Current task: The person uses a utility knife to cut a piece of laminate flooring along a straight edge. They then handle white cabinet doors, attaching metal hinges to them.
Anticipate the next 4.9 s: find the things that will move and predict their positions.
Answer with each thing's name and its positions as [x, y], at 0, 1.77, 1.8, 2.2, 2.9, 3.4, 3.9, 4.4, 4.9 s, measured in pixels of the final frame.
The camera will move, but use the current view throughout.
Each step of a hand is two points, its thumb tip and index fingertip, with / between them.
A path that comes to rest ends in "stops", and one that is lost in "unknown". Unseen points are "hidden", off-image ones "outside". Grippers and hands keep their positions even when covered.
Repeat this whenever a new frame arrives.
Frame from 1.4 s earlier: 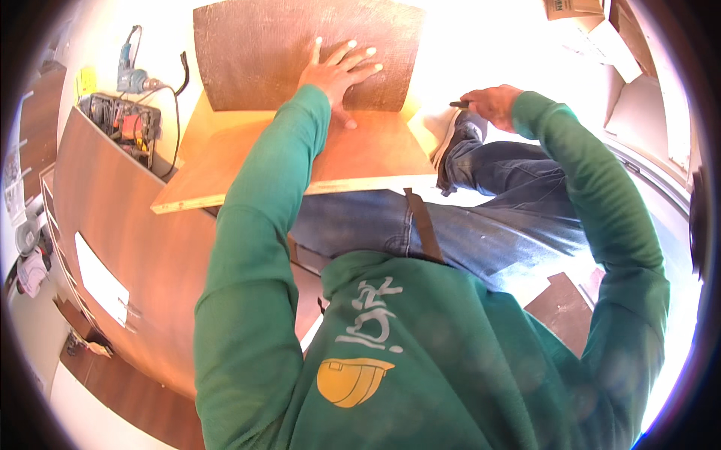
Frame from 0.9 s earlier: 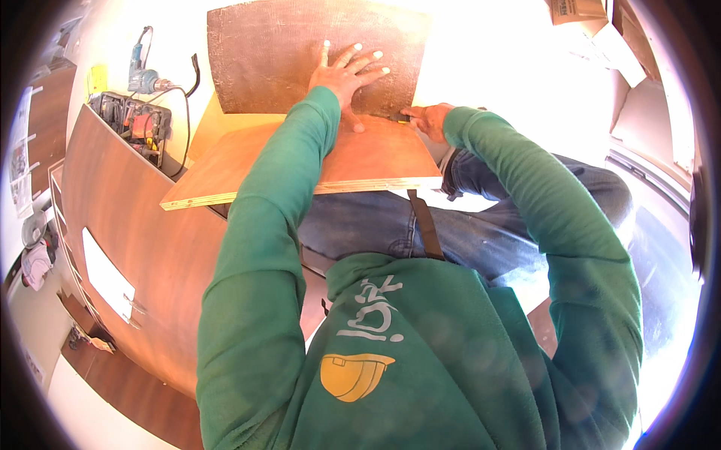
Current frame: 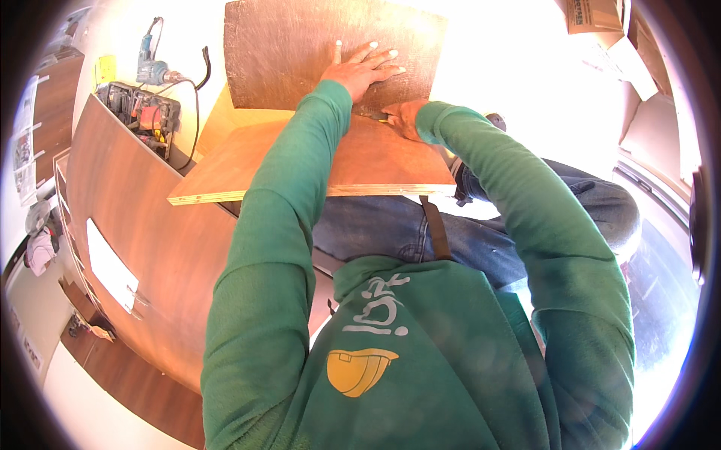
black and yellow utility knife: [375, 115] [420, 114] [413, 116] [455, 122] [467, 113] [452, 113] [600, 147] [612, 205] hidden
dark brown wood-grain laminate sheet: [331, 58] [329, 54] [330, 54] [335, 52] [319, 57] [319, 57] [342, 64] [385, 90] [530, 98]
hinged cabinet door with one white face and one plywood face: [327, 155] [327, 155] [327, 155] [327, 155] [327, 155] [311, 159] [315, 172] [326, 287] [310, 253]
right hand: [393, 125]/[390, 117] [440, 128]/[433, 118] [432, 128]/[426, 118] [461, 132]/[458, 126] [481, 147]/[471, 124] [449, 158]/[451, 144] [576, 179]/[572, 156] [456, 316]/[537, 208] [548, 334]/[623, 286]

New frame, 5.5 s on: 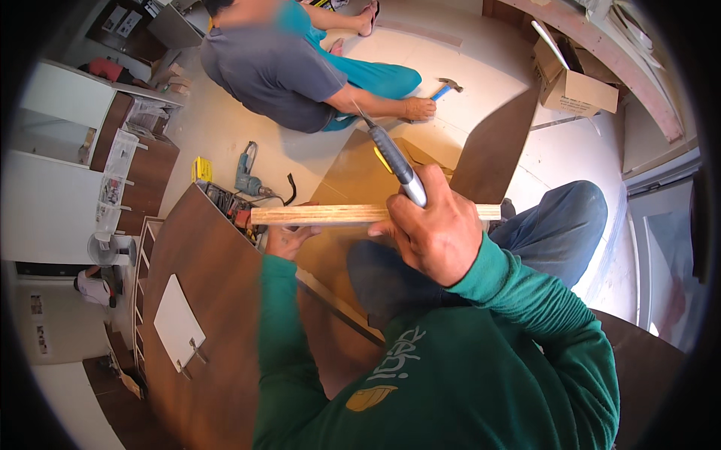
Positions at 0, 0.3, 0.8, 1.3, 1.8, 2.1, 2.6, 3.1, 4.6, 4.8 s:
black and yellow utility knife: [389, 152] [370, 156] [344, 154] [440, 165] [436, 163] [439, 162] [553, 116] [521, 60] [331, 179] [307, 187]
dark brown wood-grain laminate sheet: [496, 146] [459, 138] [450, 145] [469, 160] [518, 146] [516, 145] [503, 178] [482, 181] [177, 271] [191, 367]
hinged cabinet door with one white face and one plywood face: [366, 218] [360, 216] [302, 242] [341, 244] [342, 235] [344, 233] [337, 235] [331, 237] [333, 239] [335, 242]
left hand: [319, 228]/[313, 210] [325, 232]/[317, 213] [285, 238]/[241, 202] [350, 223]/[341, 220] [346, 206]/[343, 201] [345, 202]/[338, 207] [326, 209]/[322, 218] [351, 205]/[340, 194] [167, 360]/[172, 353] [215, 444]/[219, 433]
right hand: [381, 235]/[402, 212] [367, 229]/[382, 210] [339, 221]/[335, 208] [431, 253]/[418, 204] [452, 215]/[436, 210] [456, 212]/[437, 209] [546, 176]/[527, 170] [514, 132]/[506, 125] [383, 226]/[345, 201] [357, 218]/[329, 207]

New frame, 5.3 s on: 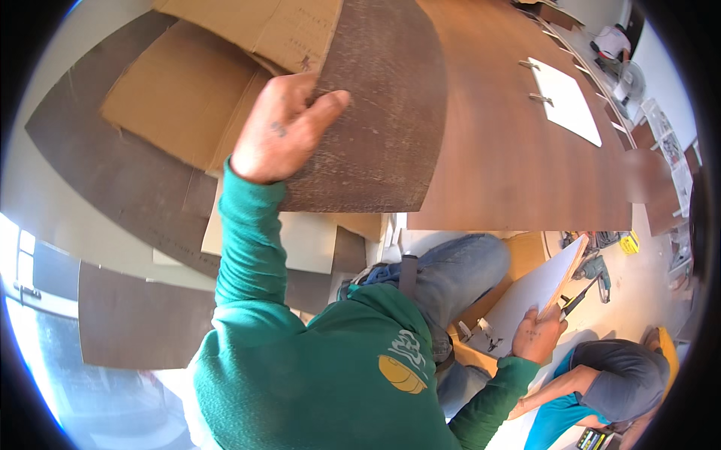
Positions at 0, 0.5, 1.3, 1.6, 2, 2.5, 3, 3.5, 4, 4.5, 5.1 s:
black and yellow utility knife: [572, 303] [569, 303] [561, 295] [566, 299] [571, 299] [575, 292] [579, 304] [582, 312] [552, 361] [534, 372] [504, 305]
dark brown wood-grain laminate sheet: [372, 112] [237, 256] [236, 351] [243, 332] [276, 278] [368, 287] stops
hinged cabinet door with one white face and one plywood face: [527, 298] [530, 299] [522, 303] [523, 305] [531, 302] [540, 292] [543, 290] [543, 286] [523, 294] [544, 277] [566, 157]
left hand: [343, 98]/[319, 115] [206, 280]/[195, 283] [207, 408]/[201, 416] [201, 363]/[196, 374] [247, 268]/[232, 283] [277, 213]/[268, 200] [326, 202]/[311, 206] [564, 261]/[546, 258] [539, 291]/[530, 289] [562, 253]/[559, 251] [505, 84]/[510, 78]
right hand: [535, 311]/[553, 304] [536, 299]/[550, 290] [537, 279]/[550, 279] [538, 283]/[549, 280] [537, 289]/[550, 282] [526, 291]/[540, 290] [522, 297]/[542, 292] [522, 289]/[547, 287] [528, 348]/[535, 343] [512, 362]/[513, 358] [478, 309]/[502, 304]

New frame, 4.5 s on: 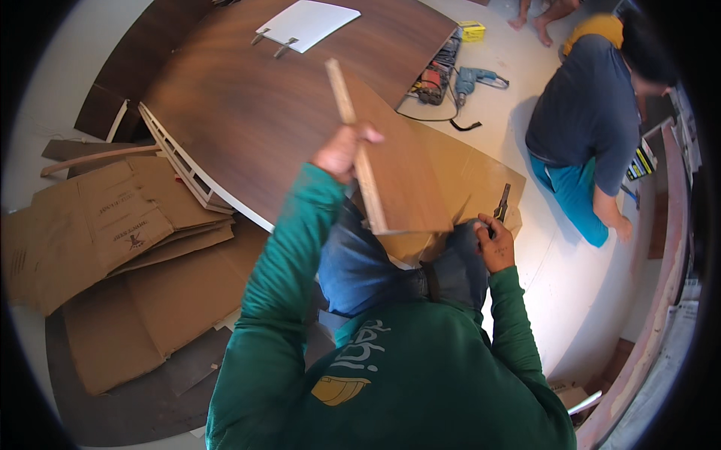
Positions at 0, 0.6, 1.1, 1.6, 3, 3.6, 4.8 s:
black and yellow utility knife: [500, 210] [419, 200] [399, 208] [406, 230] stops
hinged cabinet door with one white face and one plywood face: [389, 163] [253, 108] [183, 171] [220, 150] [242, 141] [242, 157] [334, 123]
left hand: [374, 134]/[377, 133] [158, 162]/[172, 136] [121, 253]/[122, 217] [125, 260]/[140, 234] [152, 215]/[165, 190] [166, 227]/[173, 185] [279, 266]/[287, 220]
right hand: [475, 225]/[477, 220] [415, 221]/[428, 196] [389, 220]/[404, 213] [361, 46]/[331, 79] [371, 49]/[352, 94] [270, 163]/[263, 219] [411, 123]/[382, 131]

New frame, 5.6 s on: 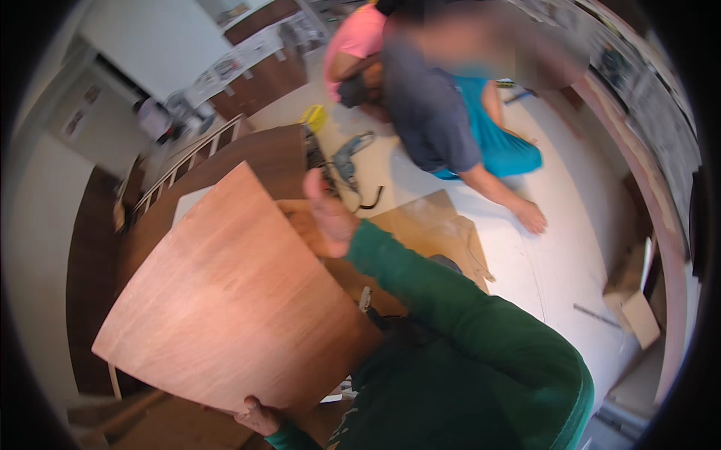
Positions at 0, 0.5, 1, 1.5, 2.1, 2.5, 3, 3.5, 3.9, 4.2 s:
hinged cabinet door with one white face and one plywood face: [237, 298] [274, 272] [274, 293] [215, 320] [186, 324] [194, 330] [199, 336] [201, 363] [209, 358] [206, 352]
left hand: [246, 401]/[238, 386] [262, 355]/[262, 347] [288, 366]/[285, 363] [232, 366]/[239, 364] [178, 358]/[199, 362] [184, 364]/[201, 362] [193, 371]/[203, 368] [201, 412]/[208, 395] [226, 414]/[236, 407] [221, 409]/[232, 405]
right hand: [316, 169]/[260, 212] [325, 184]/[302, 188] [337, 201]/[341, 186] [413, 248]/[417, 256] [430, 254]/[433, 261] [429, 255]/[432, 263] [399, 253]/[403, 260] [214, 266]/[222, 298] [224, 317]/[226, 304] [227, 308]/[230, 285]

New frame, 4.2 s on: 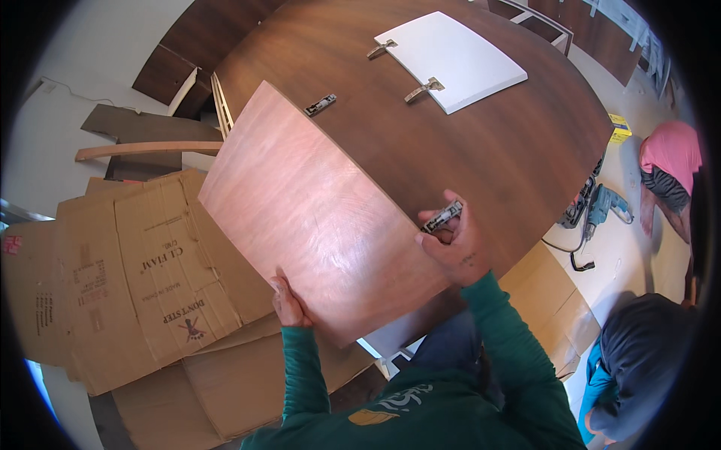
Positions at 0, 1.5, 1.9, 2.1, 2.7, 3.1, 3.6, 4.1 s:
hinged cabinet door with one white face and one plywood face: [321, 219] [325, 171] [323, 169] [312, 166] [170, 105] [375, 213] [349, 253] [353, 221]
left hand: [270, 278]/[282, 266] [290, 197]/[298, 198] [287, 197]/[298, 198] [274, 206]/[286, 201] [189, 216]/[175, 210] [197, 257]/[157, 251] [243, 339]/[306, 289] [331, 266]/[330, 261]
right hand: [419, 235]/[441, 200] [375, 164]/[400, 161] [372, 164]/[397, 159] [378, 165]/[397, 162] [470, 64]/[426, 106] [655, 116]/[554, 112] [483, 305]/[470, 250] [431, 285]/[430, 273]

